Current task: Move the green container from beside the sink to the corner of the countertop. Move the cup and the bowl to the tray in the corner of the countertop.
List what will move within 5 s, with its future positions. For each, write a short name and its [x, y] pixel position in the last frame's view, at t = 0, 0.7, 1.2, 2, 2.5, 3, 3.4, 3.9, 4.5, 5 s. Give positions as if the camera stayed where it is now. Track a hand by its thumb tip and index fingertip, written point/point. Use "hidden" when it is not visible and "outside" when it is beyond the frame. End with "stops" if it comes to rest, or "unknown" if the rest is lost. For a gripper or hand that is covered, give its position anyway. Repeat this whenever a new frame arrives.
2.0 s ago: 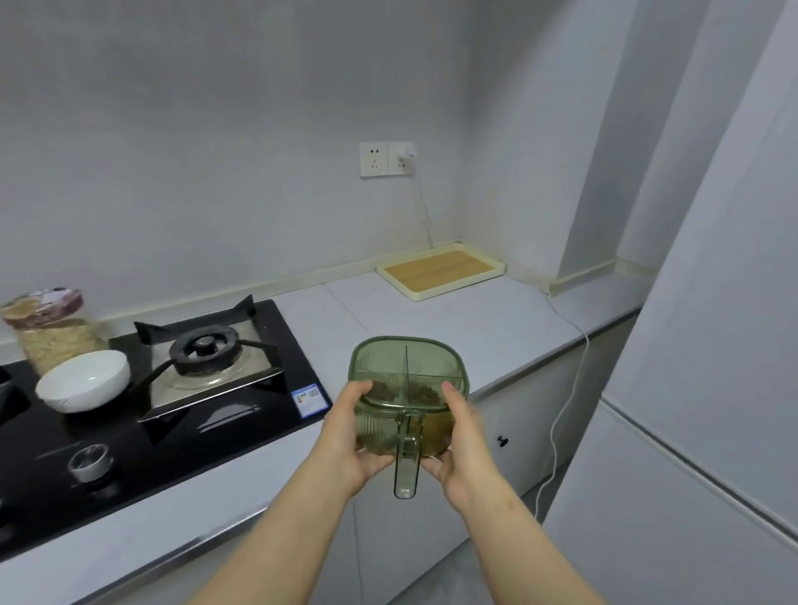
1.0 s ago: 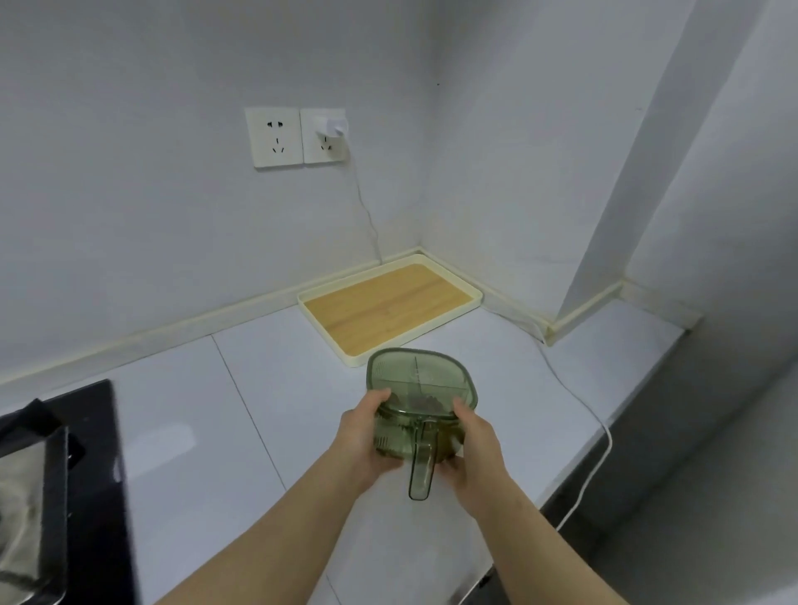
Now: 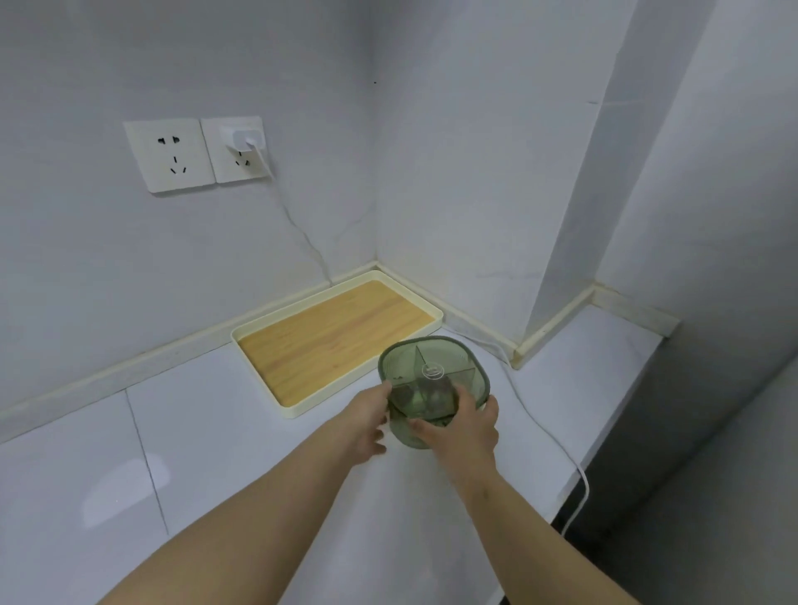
green lidded container with handle: [433, 384] [454, 337] [454, 335] [455, 335] [459, 347] [459, 347] hidden hidden hidden hidden
left hand: [395, 381]/[394, 397] [439, 346]/[415, 336] [444, 343]/[412, 318] [398, 327]/[396, 335] [317, 410]/[324, 413] outside unknown
right hand: [411, 414]/[455, 378] [437, 355]/[475, 318] [446, 361]/[473, 320] [459, 334]/[481, 321] [367, 414]/[379, 406] outside unknown

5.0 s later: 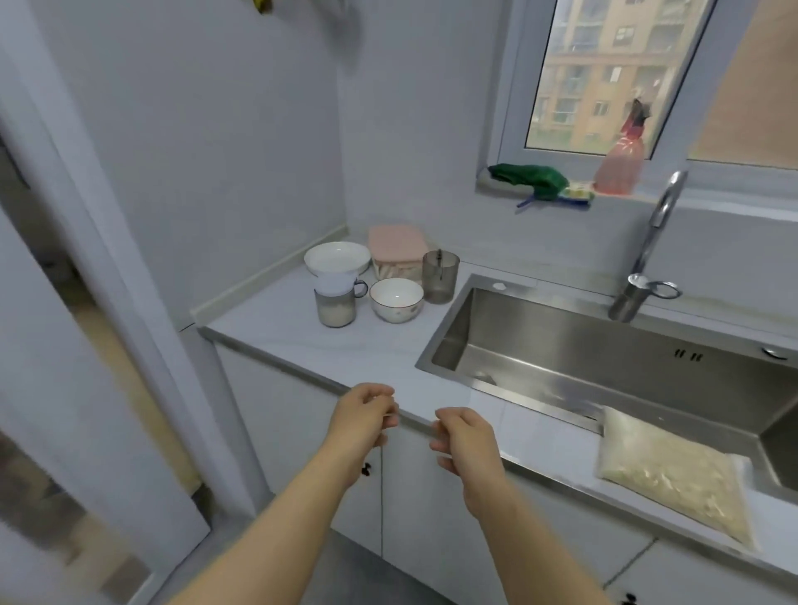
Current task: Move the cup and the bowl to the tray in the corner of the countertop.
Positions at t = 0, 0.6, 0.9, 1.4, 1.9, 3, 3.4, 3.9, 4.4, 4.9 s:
glass jar with white lid: [335, 299] [335, 299] [344, 292] [335, 311] [352, 317] [472, 305] [480, 294] [483, 295] [496, 298] [536, 313]
gray ribbed transparent cup: [439, 276] [439, 276] [439, 276] [439, 276] [439, 276] [439, 276] [439, 276] [443, 281] [458, 264] [503, 259]
left hand: [387, 398]/[398, 390] [325, 294]/[322, 277] [351, 293]/[331, 260] [325, 313]/[344, 279] [353, 312]/[360, 273] [432, 266]/[437, 265] [413, 240]/[431, 235] [438, 261]/[446, 262] [444, 251]/[442, 251] [492, 261]/[488, 259]
right hand: [443, 414]/[433, 415] [376, 329]/[371, 327] [383, 313]/[379, 311] [368, 302]/[365, 298] [370, 326]/[361, 328] [480, 314]/[478, 317] [492, 300]/[490, 303] [491, 298]/[488, 300] [502, 302]/[498, 303] [535, 325]/[529, 323]

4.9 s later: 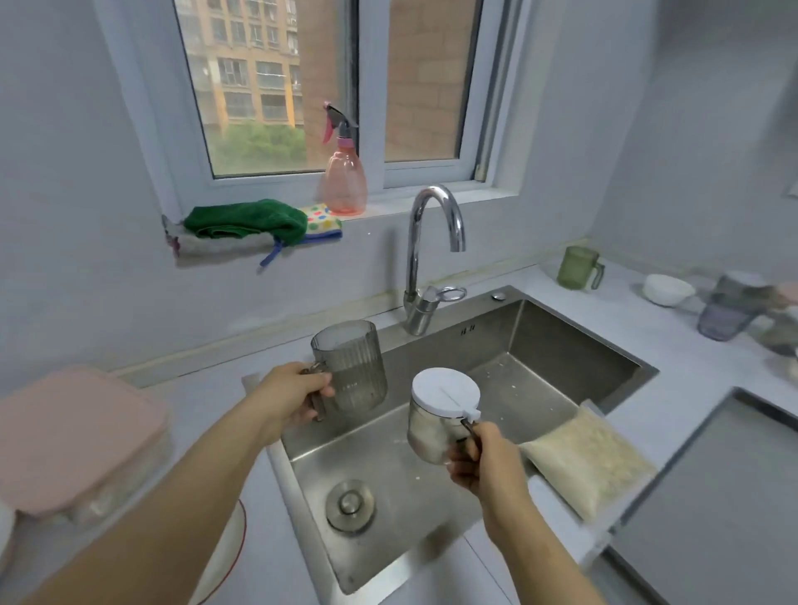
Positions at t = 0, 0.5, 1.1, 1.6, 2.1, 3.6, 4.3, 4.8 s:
glass jar with white lid: [443, 414] [797, 558] hidden hidden hidden hidden hidden hidden
gray ribbed transparent cup: [350, 367] [709, 491] outside hidden hidden hidden hidden hidden
left hand: [329, 374]/[327, 377] [667, 442]/[665, 479] outside unknown
right hand: [468, 436]/[482, 449] outside unknown

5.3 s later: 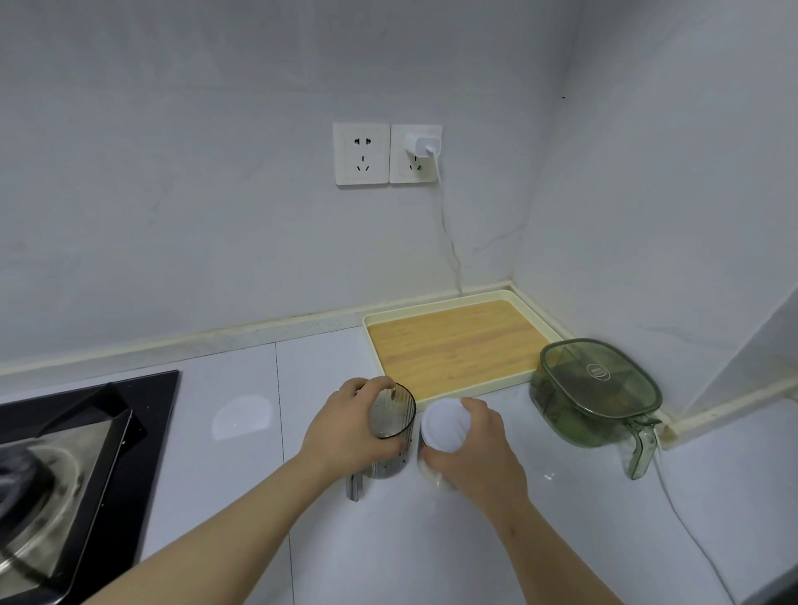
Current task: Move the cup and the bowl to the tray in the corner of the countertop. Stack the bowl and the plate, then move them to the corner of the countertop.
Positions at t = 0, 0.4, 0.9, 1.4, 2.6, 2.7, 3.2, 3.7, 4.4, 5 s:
glass jar with white lid: [445, 439] [448, 439] [458, 367] [447, 307] [427, 299] [427, 298] [429, 299] [429, 299] hidden hidden
gray ribbed transparent cup: [389, 428] [385, 428] [390, 342] [402, 305] [393, 301] [393, 300] [390, 305] [390, 305] hidden hidden
left hand: [402, 436]/[397, 376] [398, 434]/[387, 373] [404, 346]/[379, 299] [412, 309]/[397, 279] [404, 306]/[378, 276] [405, 305]/[375, 272] [390, 286]/[355, 257] [237, 343]/[216, 311] outside unknown
right hand: [424, 442]/[457, 394] [425, 441]/[464, 399] [437, 362]/[475, 329] [432, 305]/[462, 280] [422, 303]/[431, 279] [421, 302]/[432, 279] [426, 293]/[436, 267] [267, 356]/[281, 321] outside unknown

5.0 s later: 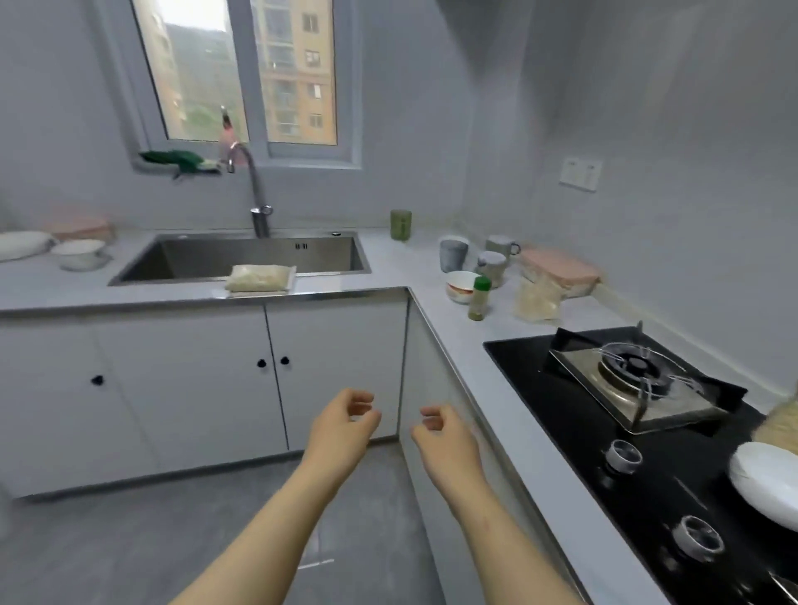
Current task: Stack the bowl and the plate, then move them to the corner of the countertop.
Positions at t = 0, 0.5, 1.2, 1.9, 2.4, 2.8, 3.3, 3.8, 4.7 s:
white bowl with red rim: [80, 254] [80, 254] [80, 254] [80, 254] [80, 253] [82, 256] [81, 253] [78, 251] [10, 238]
white plate: [21, 244] [21, 244] [21, 244] [21, 244] [21, 244] [21, 244] [8, 247] [7, 248] [23, 262]
left hand: [376, 406]/[375, 395] [189, 338]/[191, 329] [112, 263]/[113, 260] [41, 244]/[42, 242] [29, 253]/[21, 250] [28, 252]/[16, 240] [20, 254]/[19, 249] [8, 247]/[7, 245] outside
right hand: [417, 423]/[418, 405] [234, 340]/[236, 333] [162, 264]/[161, 260] [89, 249]/[93, 249] [90, 247]/[99, 250] [92, 248]/[92, 250] [86, 242]/[91, 250] [83, 241]/[88, 247] [35, 223]/[33, 226]

